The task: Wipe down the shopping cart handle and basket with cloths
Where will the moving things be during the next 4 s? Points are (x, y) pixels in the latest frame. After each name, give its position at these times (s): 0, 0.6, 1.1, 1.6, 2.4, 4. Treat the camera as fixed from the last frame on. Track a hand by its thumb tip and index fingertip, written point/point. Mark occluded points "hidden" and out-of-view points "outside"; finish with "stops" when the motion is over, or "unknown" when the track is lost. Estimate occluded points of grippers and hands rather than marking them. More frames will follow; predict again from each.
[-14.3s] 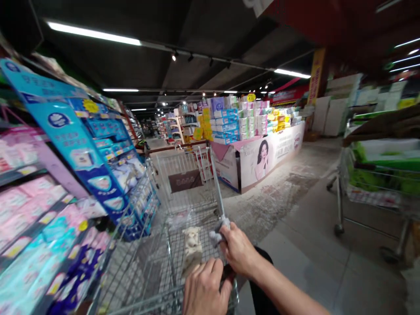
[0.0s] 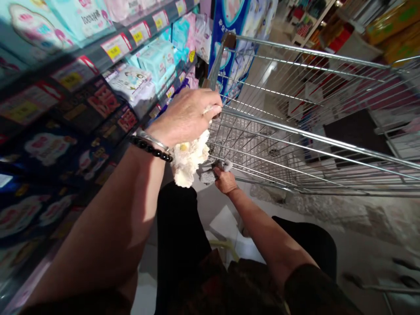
metal wire shopping cart: (295, 131) (343, 140) (335, 135) (379, 147) (371, 145) (357, 142)
gray cloth: (217, 171) (310, 134) (228, 163) (250, 173) hidden (305, 175)
cream fluffy cloth: (189, 157) (194, 164) (199, 154) (229, 176) (264, 174) (263, 170)
left hand: (221, 109)/(223, 118) (227, 111)/(226, 118) (227, 107)/(225, 110) (271, 127)/(272, 116) (307, 126)/(285, 126) (296, 122)/(279, 126)
right hand: (219, 179)/(213, 172) (307, 146)/(331, 121) (233, 173)/(226, 167) (253, 164)/(257, 166) unknown

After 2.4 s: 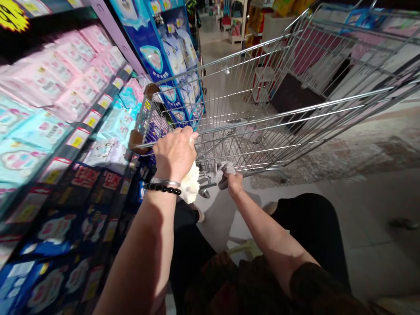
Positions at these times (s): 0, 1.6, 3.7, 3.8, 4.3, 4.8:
metal wire shopping cart: (253, 123) (257, 119) (275, 114) (277, 114) (270, 116) (269, 122)
gray cloth: hidden (251, 159) (268, 157) (268, 156) (341, 94) (260, 174)
cream fluffy cloth: (190, 182) (194, 178) (244, 165) (243, 165) (235, 168) (235, 168)
left hand: (196, 136)/(191, 140) (194, 135)/(191, 141) (268, 115)/(251, 127) (267, 115)/(250, 127) (256, 120)/(244, 127) (255, 120)/(243, 126)

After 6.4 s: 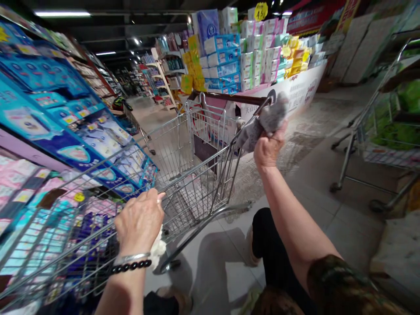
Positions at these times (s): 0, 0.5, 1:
gray cloth: (264, 123) (224, 209) (273, 83)
cream fluffy cloth: (157, 249) (155, 246) (151, 241)
left hand: (162, 196)/(155, 203) (157, 197)/(154, 206) (149, 199)/(152, 206)
right hand: (259, 139)/(263, 121) (230, 211)/(227, 205) (260, 105)/(259, 97)

